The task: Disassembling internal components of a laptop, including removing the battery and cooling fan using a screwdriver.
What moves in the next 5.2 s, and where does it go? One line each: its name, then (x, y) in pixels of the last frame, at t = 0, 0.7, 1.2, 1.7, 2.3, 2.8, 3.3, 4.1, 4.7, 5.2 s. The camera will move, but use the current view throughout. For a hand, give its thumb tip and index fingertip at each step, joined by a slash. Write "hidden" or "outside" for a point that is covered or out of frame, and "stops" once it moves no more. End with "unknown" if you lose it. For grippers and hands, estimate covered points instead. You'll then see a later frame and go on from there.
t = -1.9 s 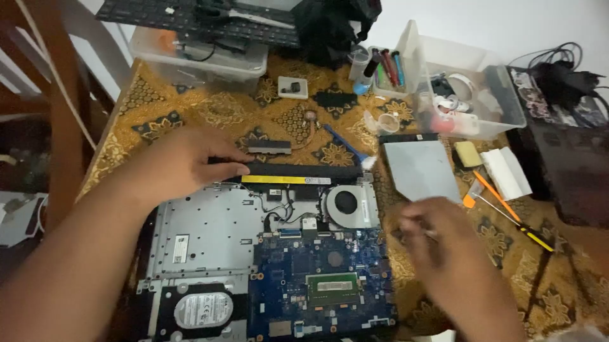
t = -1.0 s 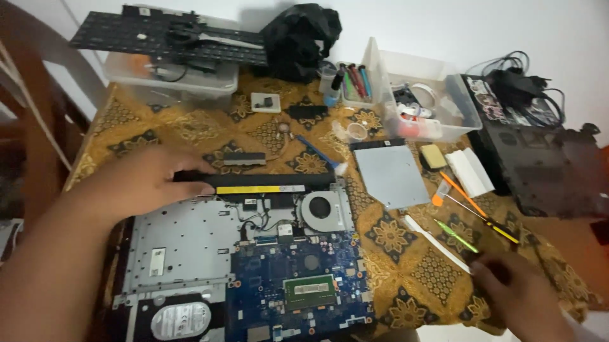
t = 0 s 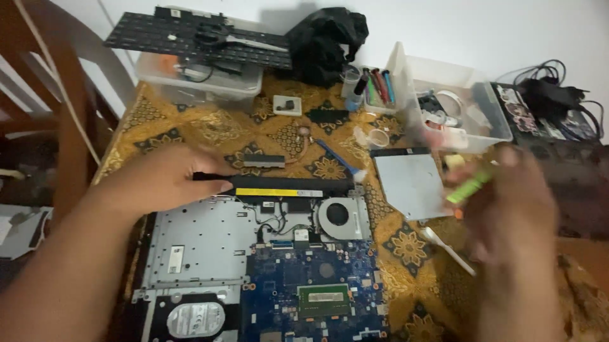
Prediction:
green precision screwdriver: (470, 186) (372, 156) (371, 162) (369, 163) (357, 172) (360, 173) (361, 174) (359, 169) (362, 166) (359, 175)
right hand: (453, 161)/(455, 149) (368, 163)/(387, 135) (366, 171)/(379, 144) (365, 174)/(377, 145) (366, 172)/(370, 156) (371, 172)/(378, 161) (377, 164)/(377, 159) (362, 169)/(366, 159) (362, 170)/(375, 157) (358, 171)/(364, 156)

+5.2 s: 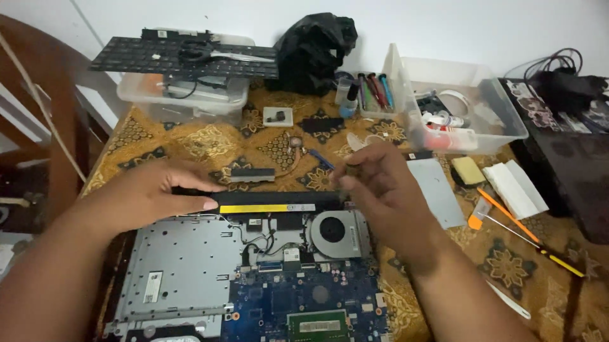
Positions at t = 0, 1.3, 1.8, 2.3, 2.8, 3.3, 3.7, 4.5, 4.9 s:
green precision screwdriver: (348, 187) (346, 183) (348, 180) (353, 177) (361, 176) (363, 176) (359, 178) stops
right hand: (346, 182)/(351, 165) (340, 182)/(347, 157) (344, 182)/(351, 154) (355, 177)/(352, 154) (346, 176)/(378, 148) (354, 178)/(367, 147) (350, 179)/(352, 165) (352, 177)/(354, 163) (350, 180)/(349, 171)

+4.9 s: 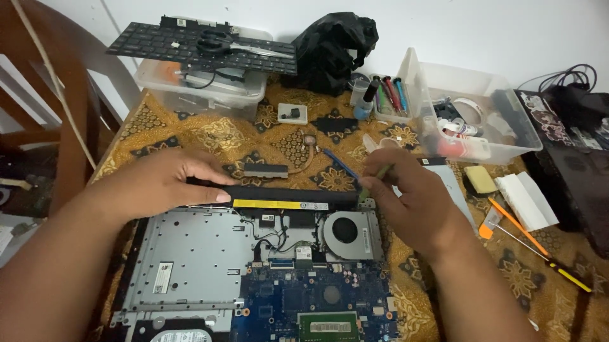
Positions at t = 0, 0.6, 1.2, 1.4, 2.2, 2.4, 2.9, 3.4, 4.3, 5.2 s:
green precision screwdriver: (376, 179) (369, 182) (370, 180) (371, 180) (386, 194) (383, 193) (368, 185) (365, 178) stops
right hand: (367, 181)/(367, 171) (367, 178)/(368, 160) (374, 168)/(384, 158) (379, 168)/(377, 155) (379, 157)/(371, 158) (369, 164)/(387, 157) (359, 177)/(350, 167) (361, 178)/(374, 158) (374, 173)/(377, 150) (363, 176)/(364, 152)

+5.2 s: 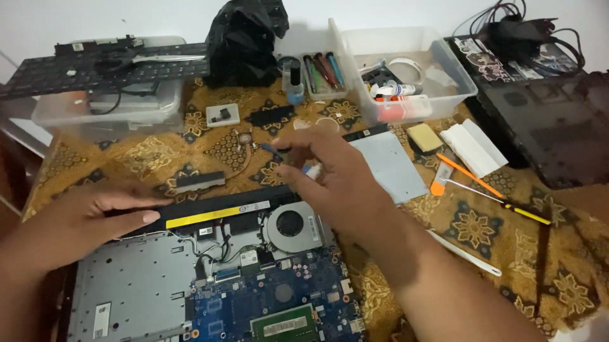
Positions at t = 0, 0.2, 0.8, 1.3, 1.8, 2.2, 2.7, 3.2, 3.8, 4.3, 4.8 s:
green precision screwdriver: (287, 168) (289, 165) (304, 164) (306, 163) (315, 161) (300, 184) (337, 127) (345, 102) (285, 175) (279, 175) (280, 177)
left hand: (155, 218)/(175, 202) (155, 216)/(176, 204) (156, 214)/(175, 207) (155, 213)/(173, 206) (156, 212)/(175, 202) (156, 214)/(176, 207) (158, 212)/(173, 205) (149, 213)/(166, 205) (148, 215)/(162, 204) (147, 212)/(163, 203) (146, 216)/(161, 211)
right hand: (282, 169)/(277, 144) (289, 166)/(276, 140) (291, 177)/(296, 147) (289, 187)/(301, 141) (309, 170)/(310, 178) (287, 197)/(311, 210) (325, 128)/(329, 149) (332, 108)/(335, 118) (273, 183)/(278, 178) (259, 182)/(271, 177) (265, 189)/(273, 167)

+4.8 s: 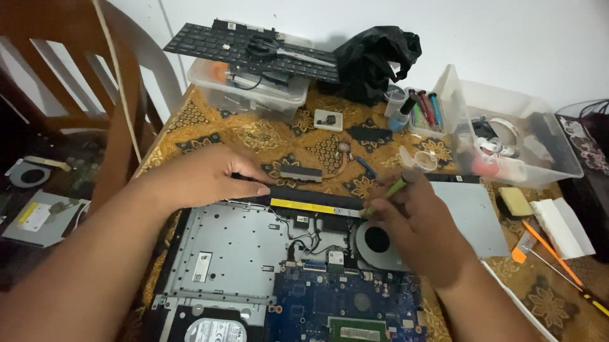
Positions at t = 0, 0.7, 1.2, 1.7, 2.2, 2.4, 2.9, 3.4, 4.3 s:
green precision screwdriver: (386, 195) (382, 202) (385, 201) (383, 207) (382, 210) (382, 206) (379, 195) (377, 201) (383, 207)
right hand: (372, 200)/(378, 183) (385, 203)/(386, 172) (395, 199)/(412, 185) (394, 203)/(405, 191) (398, 211)/(396, 196) (400, 195)/(407, 192) (404, 184)/(397, 180) (401, 173)/(400, 184) (402, 199)/(397, 188)

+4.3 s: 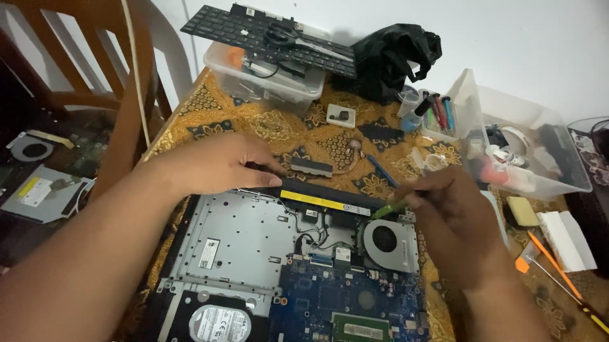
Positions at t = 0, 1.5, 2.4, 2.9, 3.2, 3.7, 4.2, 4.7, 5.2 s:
green precision screwdriver: (395, 205) (398, 203) (388, 203) (384, 212) (397, 207) (398, 201) (394, 204) (403, 199) (399, 199)
left hand: (280, 181)/(283, 177) (282, 178)/(283, 176) (281, 178)/(284, 177) (365, 211)/(377, 202) (381, 215)/(393, 220) (387, 208)/(365, 209) (388, 212)/(370, 218) (387, 216)/(371, 216) (396, 227)/(372, 213)
right hand: (415, 199)/(411, 187) (397, 197)/(403, 192) (421, 202)/(426, 194) (408, 173)/(372, 190) (410, 186)/(379, 188) (390, 194)/(403, 185) (390, 203)/(386, 198) (400, 193)/(385, 181) (400, 195)/(396, 191)

